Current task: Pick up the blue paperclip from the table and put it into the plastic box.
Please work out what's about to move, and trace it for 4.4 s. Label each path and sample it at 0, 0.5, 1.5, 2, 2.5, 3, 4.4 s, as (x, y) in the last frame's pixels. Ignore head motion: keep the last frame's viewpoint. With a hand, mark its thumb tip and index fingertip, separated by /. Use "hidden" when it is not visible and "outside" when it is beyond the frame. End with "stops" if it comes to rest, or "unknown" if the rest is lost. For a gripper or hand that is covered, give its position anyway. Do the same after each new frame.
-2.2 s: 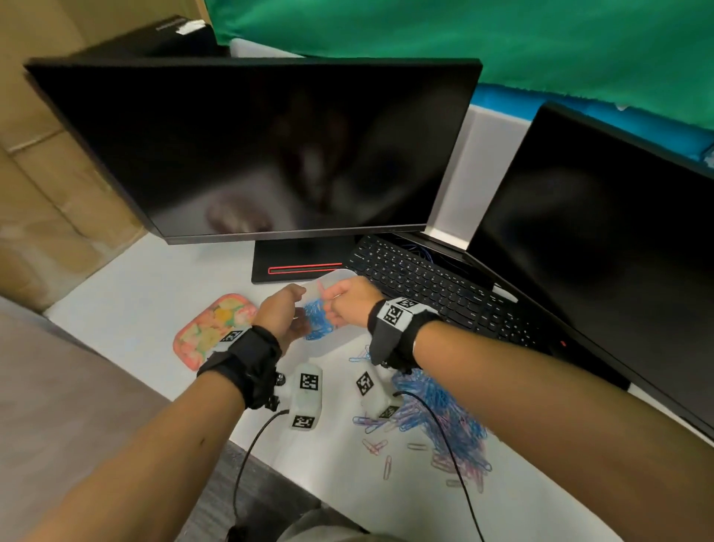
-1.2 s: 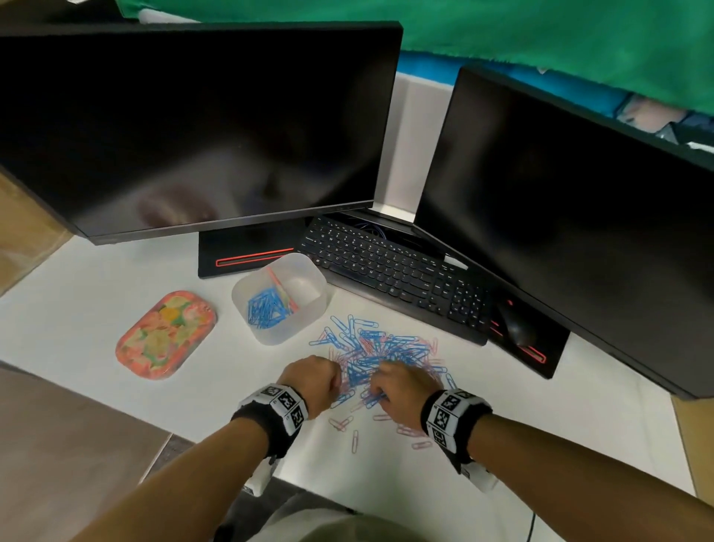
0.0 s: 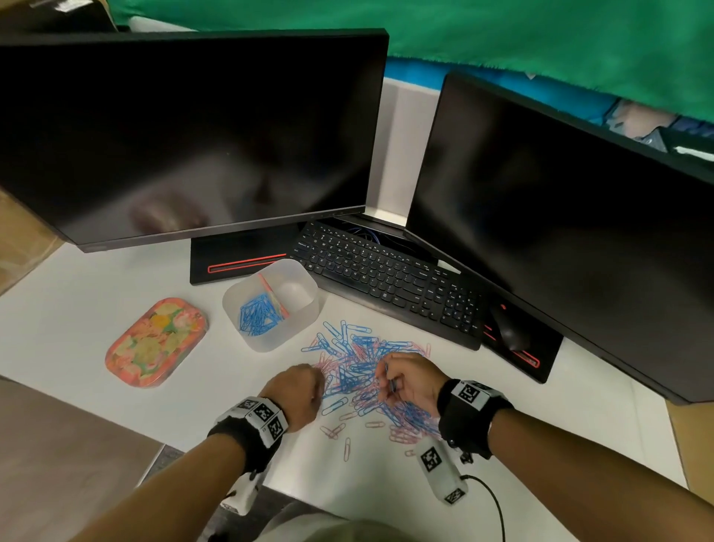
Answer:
bunch of blue paperclips: (392, 387) hidden hidden (369, 368) (285, 304) hidden hidden
bunch of blue paperclips: hidden hidden hidden (317, 385) (242, 316) hidden hidden
left hand: (315, 393)/(317, 398) (313, 391)/(328, 374) (325, 401)/(329, 405) (324, 378)/(336, 371) (239, 286)/(253, 295) (246, 288)/(255, 286) (319, 389)/(330, 386)
right hand: (391, 379)/(380, 377) (382, 407)/(371, 412) (372, 375)/(369, 379) (363, 354)/(356, 356) (273, 291)/(269, 300) (280, 277)/(278, 286) (418, 404)/(420, 412)

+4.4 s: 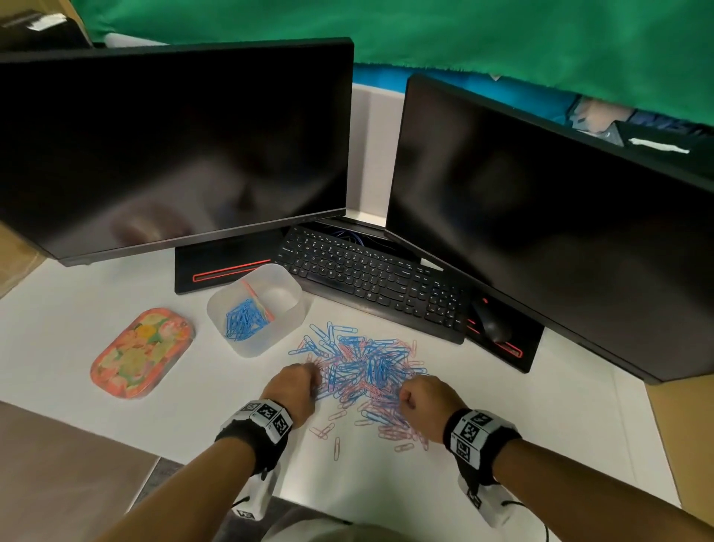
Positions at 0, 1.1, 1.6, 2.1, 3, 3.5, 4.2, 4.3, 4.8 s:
bunch of blue paperclips: hidden (423, 384) hidden hidden hidden (261, 313) hidden hidden hidden
left hand: (307, 391)/(318, 387) (323, 370)/(331, 375) (307, 363)/(317, 368) (319, 389)/(322, 392) (300, 352)/(311, 346) (240, 313)/(247, 310) (239, 304)/(242, 294) (253, 307)/(261, 299) (332, 375)/(338, 382)
right hand: (405, 400)/(407, 408) (410, 371)/(402, 373) (418, 377)/(408, 387) (404, 394)/(404, 394) (348, 360)/(342, 353) (270, 320)/(263, 311) (265, 306)/(258, 299) (290, 310)/(277, 303) (411, 390)/(401, 396)

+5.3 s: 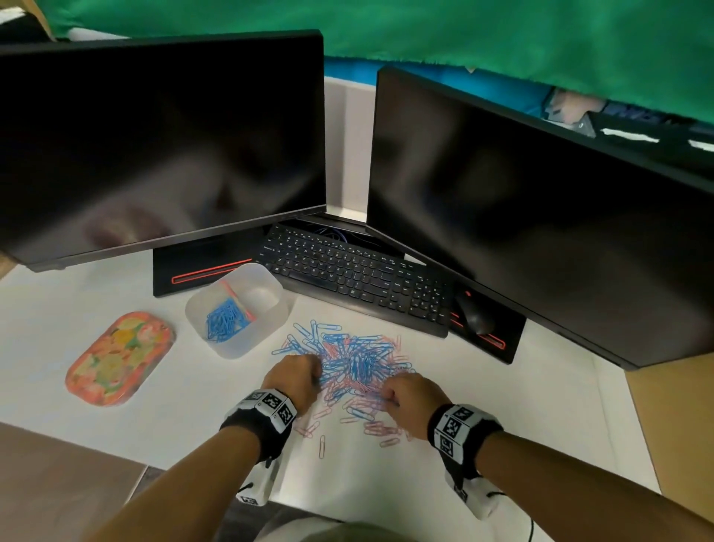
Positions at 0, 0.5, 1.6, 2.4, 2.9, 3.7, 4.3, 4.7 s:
left hand: (313, 380)/(318, 378) (296, 378)/(309, 376) (307, 360)/(317, 346) (319, 388)/(318, 386) (316, 372)/(316, 379) (257, 337)/(265, 335) (203, 286)/(214, 295) (209, 283)/(218, 287)
right hand: (384, 400)/(390, 404) (369, 405)/(367, 409) (392, 370)/(386, 374) (415, 404)/(411, 400) (418, 392)/(407, 392) (314, 336)/(306, 341) (219, 299)/(224, 313) (227, 285)/(225, 294)

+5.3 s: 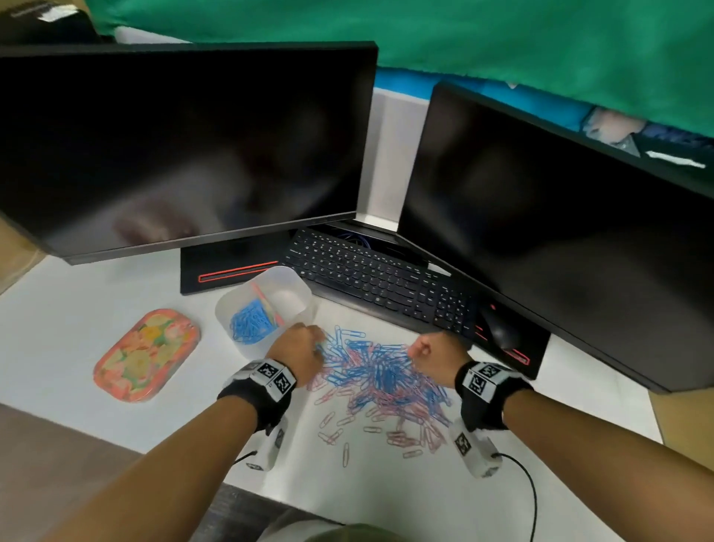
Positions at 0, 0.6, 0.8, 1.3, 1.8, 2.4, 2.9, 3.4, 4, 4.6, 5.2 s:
bunch of blue paperclips: hidden hidden hidden (434, 402) (440, 390) hidden hidden (342, 340) hidden hidden hidden
bunch of blue paperclips: hidden hidden hidden hidden hidden hidden (326, 352) (289, 340) hidden hidden hidden
left hand: (316, 351)/(323, 342) (316, 356)/(314, 349) (320, 356)/(317, 351) (320, 366)/(335, 351) (328, 348)/(330, 352) (335, 356)/(335, 362) (341, 357)/(348, 354) (293, 323)/(301, 318) (227, 308)/(235, 301) (319, 347)/(328, 349) (331, 378)/(332, 379)
right hand: (419, 357)/(413, 364) (449, 420)/(446, 416) (450, 415)/(444, 412) (443, 411)/(426, 401) (435, 384)/(429, 388) (405, 383)/(403, 383) (403, 373)/(407, 379) (326, 328)/(323, 328) (258, 300)/(254, 300) (367, 337)/(369, 348) (364, 373)/(354, 365)

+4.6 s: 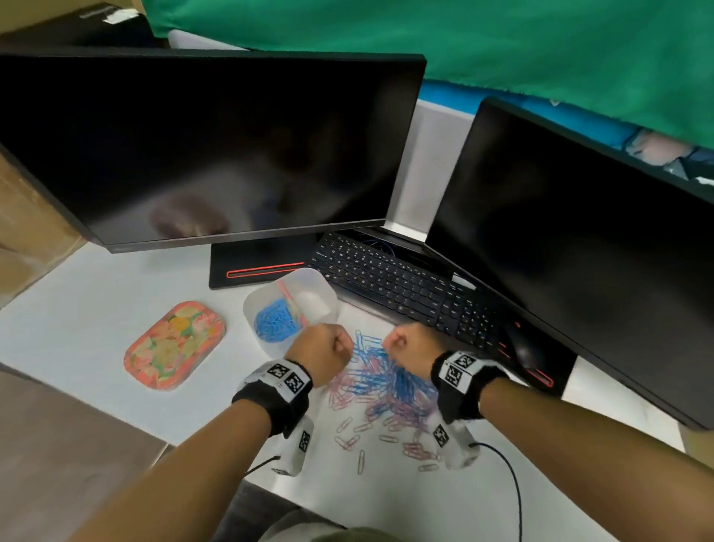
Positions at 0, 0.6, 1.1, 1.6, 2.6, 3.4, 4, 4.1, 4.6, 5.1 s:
left hand: (343, 351)/(351, 354) (350, 383)/(351, 385) (341, 373)/(351, 375) (342, 365)/(350, 371) (334, 368)/(344, 364) (310, 317)/(316, 320) (270, 295)/(274, 291) (280, 295)/(280, 292) (352, 364)/(364, 369) (363, 385)/(365, 388)
right hand: (390, 345)/(391, 357) (384, 381)/(374, 373) (393, 376)/(381, 376) (390, 381)/(371, 370) (361, 369)/(350, 360) (330, 332)/(327, 337) (279, 309)/(279, 307) (290, 313)/(285, 308) (414, 362)/(405, 370) (405, 384)/(387, 379)

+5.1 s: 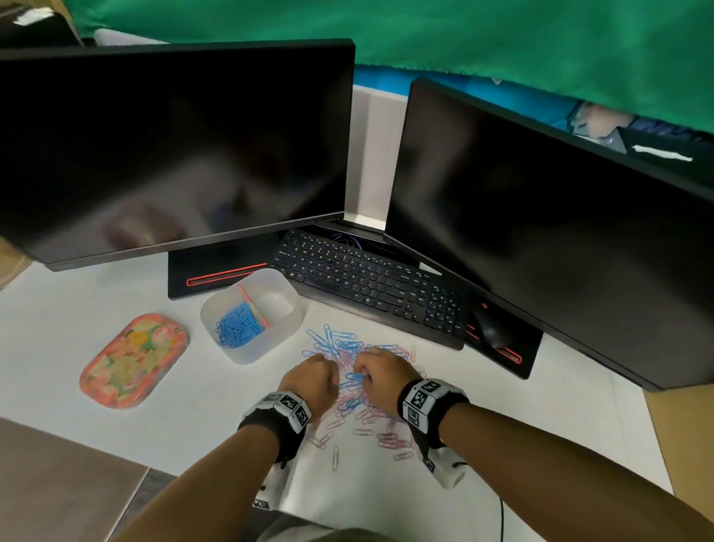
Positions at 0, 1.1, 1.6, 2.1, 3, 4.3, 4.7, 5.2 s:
bunch of blue paperclips: hidden (388, 367) (401, 374) (374, 357) hidden hidden hidden hidden
left hand: (333, 382)/(335, 384) (329, 369)/(344, 362) (356, 377)/(357, 381) (344, 362)/(347, 360) (215, 289)/(226, 299) (351, 405)/(350, 406) (345, 390)/(350, 395) (338, 378)/(354, 372)
right hand: (374, 376)/(356, 373) (386, 356)/(379, 356) (383, 359)/(386, 362) (357, 341)/(357, 345) (248, 307)/(245, 305) (449, 396)/(442, 391) (443, 392)/(432, 383) (444, 392)/(434, 376)

